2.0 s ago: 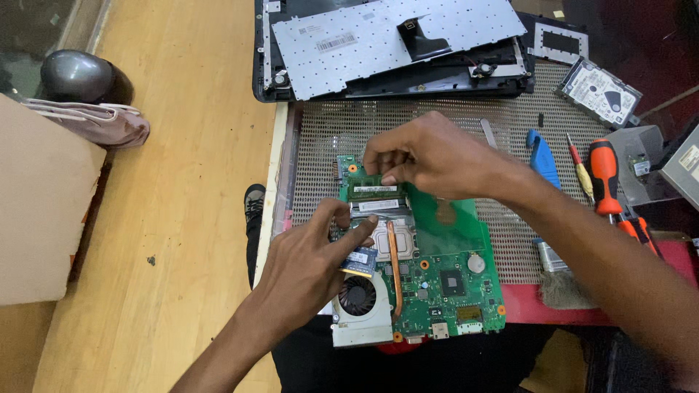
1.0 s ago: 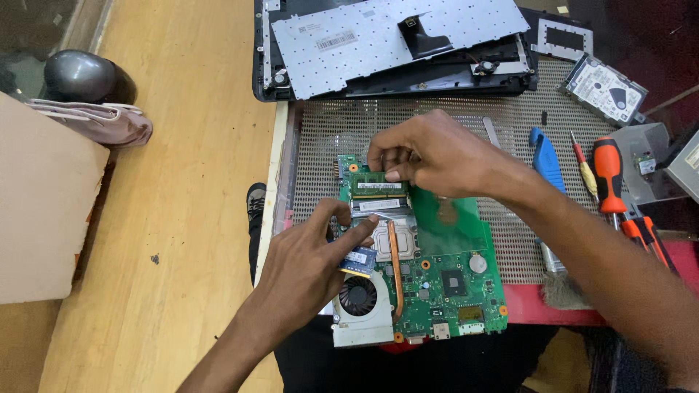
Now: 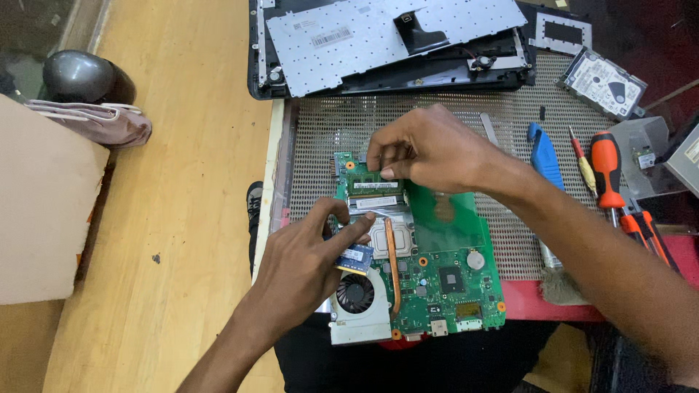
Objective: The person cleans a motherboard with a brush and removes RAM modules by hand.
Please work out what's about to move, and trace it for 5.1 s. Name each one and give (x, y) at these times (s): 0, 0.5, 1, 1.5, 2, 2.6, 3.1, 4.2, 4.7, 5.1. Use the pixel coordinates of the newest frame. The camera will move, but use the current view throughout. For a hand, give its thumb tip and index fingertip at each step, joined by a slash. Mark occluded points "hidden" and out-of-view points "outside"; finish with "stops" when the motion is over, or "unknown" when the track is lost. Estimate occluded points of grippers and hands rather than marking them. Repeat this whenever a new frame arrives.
green RAM module: (375, 184) (374, 183) (374, 184) (374, 185) (375, 186) (376, 184) (375, 179) (365, 150) (367, 154) (369, 162)
left hand: (331, 253)/(369, 216) (337, 251)/(370, 217) (340, 252)/(369, 217) (332, 250)/(370, 216) (325, 251)/(371, 216) (326, 252)/(370, 216) (324, 253)/(371, 209) (376, 273)/(348, 257) (368, 258)/(368, 234) (361, 238)/(368, 208)
right hand: (387, 173)/(372, 174) (386, 172)/(370, 170) (386, 172)/(373, 172) (386, 172)/(370, 174) (384, 176)/(376, 176) (384, 171)/(378, 176) (383, 170)/(377, 175) (379, 155)/(362, 155) (383, 162)/(370, 161) (382, 176)/(372, 158)

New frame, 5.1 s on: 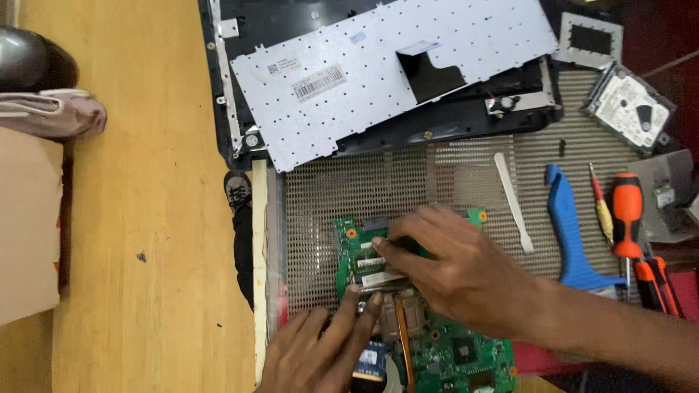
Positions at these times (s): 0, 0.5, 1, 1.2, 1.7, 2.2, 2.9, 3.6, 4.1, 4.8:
green RAM module: (377, 261) (380, 274) (377, 272) (384, 275) stops
blue RAM module: (366, 359) (368, 362) (365, 359) (360, 361) (354, 354) (388, 354) (482, 285) (394, 287) (392, 292) (395, 309)
left hand: (371, 332)/(376, 297) (350, 336)/(377, 303) (348, 337)/(379, 308) (356, 343)/(381, 309) (344, 359)/(360, 284) (363, 372)/(361, 328) (392, 318)/(380, 269) (369, 360)/(394, 335) stops
right hand: (391, 266)/(378, 246) (392, 271)/(381, 261) (414, 296)/(387, 269) (474, 279)/(422, 254) outside/(418, 364) (427, 369)/(416, 323) (497, 296)/(506, 267) (407, 272)/(406, 274) (407, 276)/(400, 279) (416, 298)/(418, 310)

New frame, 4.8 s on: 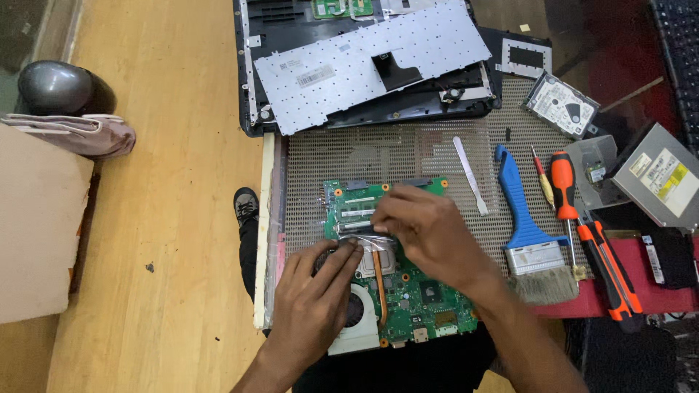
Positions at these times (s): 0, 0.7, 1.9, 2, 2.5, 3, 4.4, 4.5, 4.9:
right hand: (377, 219)/(379, 230) (369, 214)/(368, 217) (371, 226)/(362, 222) (373, 221)/(363, 223) (367, 223)/(363, 223) (368, 215)/(357, 212) stops

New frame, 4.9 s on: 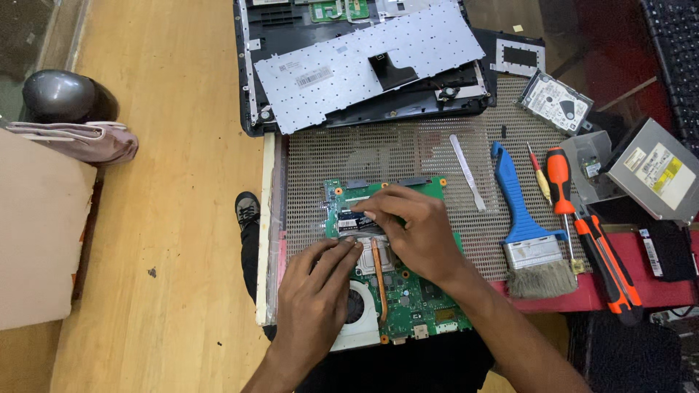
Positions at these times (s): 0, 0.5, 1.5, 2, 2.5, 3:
blue RAM module: (360, 221) (361, 218) (361, 217) (366, 217) (383, 214) (383, 214)
left hand: (348, 268)/(361, 244) (347, 266)/(361, 243) (349, 263)/(362, 238) (349, 259)/(358, 237) (396, 264)/(387, 217) (415, 333)/(391, 249)
right hand: (367, 213)/(354, 206) (366, 213)/(355, 206) (370, 241)/(361, 211) (389, 246)/(378, 204) (493, 280)/(484, 265) (464, 308)/(450, 277)

